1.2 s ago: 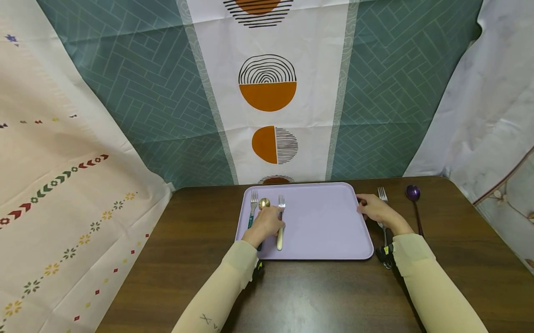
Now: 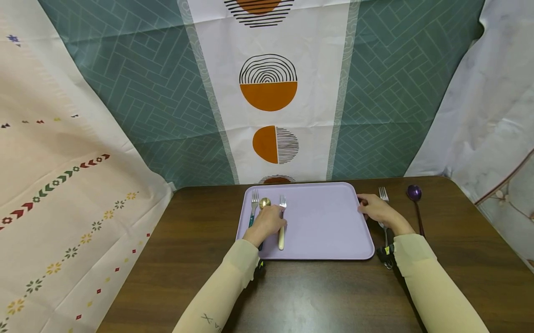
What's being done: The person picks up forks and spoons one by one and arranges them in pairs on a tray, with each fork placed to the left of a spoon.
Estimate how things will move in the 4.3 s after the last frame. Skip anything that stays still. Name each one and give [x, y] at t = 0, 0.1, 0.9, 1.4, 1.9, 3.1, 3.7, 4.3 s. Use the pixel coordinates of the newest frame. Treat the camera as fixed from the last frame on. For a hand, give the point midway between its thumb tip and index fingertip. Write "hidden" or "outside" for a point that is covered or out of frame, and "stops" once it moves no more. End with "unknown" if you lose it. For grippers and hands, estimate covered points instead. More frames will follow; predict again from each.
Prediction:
left hand: [282, 220] [281, 218] [278, 209] [264, 205] [251, 203] [239, 204] [241, 208] [241, 210]

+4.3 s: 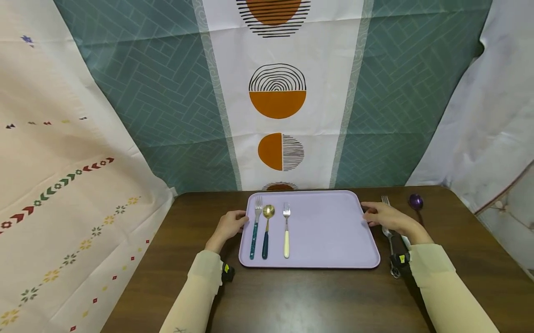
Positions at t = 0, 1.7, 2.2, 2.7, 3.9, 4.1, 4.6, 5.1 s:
ornate silver spoon: [390, 248] [390, 248] [393, 247] [395, 246] [392, 232] [383, 227] [364, 224] [345, 223]
right hand: [362, 211] [390, 238] unknown

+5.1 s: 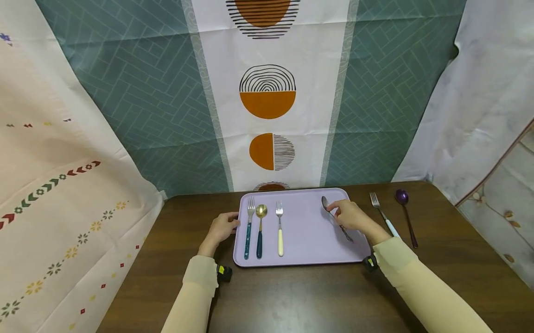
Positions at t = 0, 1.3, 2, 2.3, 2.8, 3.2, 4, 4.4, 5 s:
ornate silver spoon: [336, 219] [305, 222] [299, 225] [297, 227] [293, 228] stops
right hand: [332, 215] [300, 216] [296, 221] [293, 224] [291, 229] [289, 224] stops

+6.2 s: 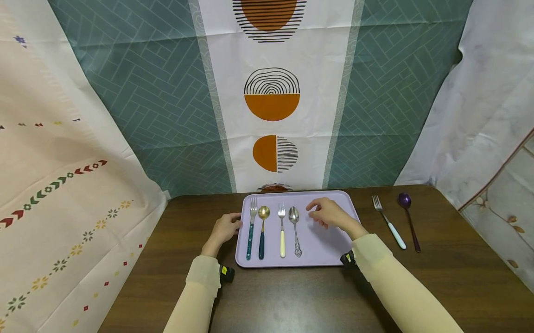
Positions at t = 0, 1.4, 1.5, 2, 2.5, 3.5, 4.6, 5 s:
right hand: [306, 213] [348, 201] [351, 201] [362, 201] [370, 204] [382, 209] stops

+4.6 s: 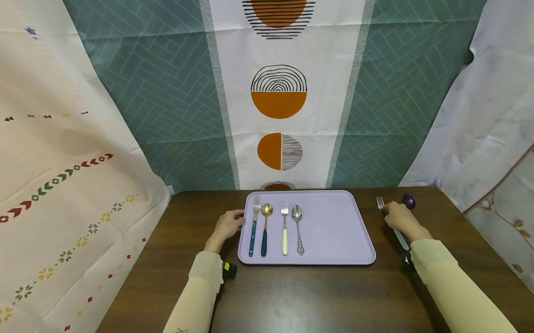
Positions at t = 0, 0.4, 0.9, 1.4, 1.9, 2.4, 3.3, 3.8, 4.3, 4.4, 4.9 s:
light-blue-handled fork: [392, 223] [392, 224] [389, 223] [382, 221] [374, 219] [368, 217] [355, 220] [348, 220] [340, 222] [340, 222] [334, 223]
right hand: [386, 213] [387, 213] [384, 213] [376, 211] [368, 210] [361, 210] [347, 210] [340, 211] [333, 215] [332, 215] [327, 216]

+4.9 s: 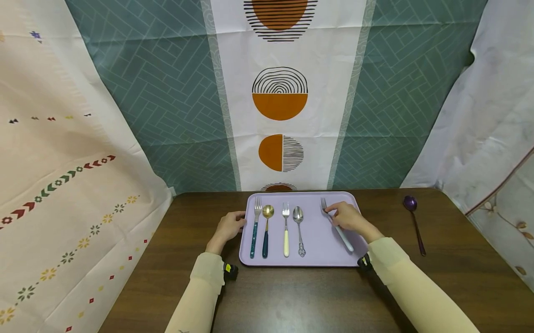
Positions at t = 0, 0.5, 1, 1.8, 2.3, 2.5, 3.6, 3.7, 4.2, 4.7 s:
light-blue-handled fork: [335, 225] [332, 227] [328, 229] [324, 228] stops
right hand: [328, 218] [325, 220] [322, 220] [320, 221] [319, 222] [319, 222] [318, 218] [318, 217] [322, 217] [334, 212]

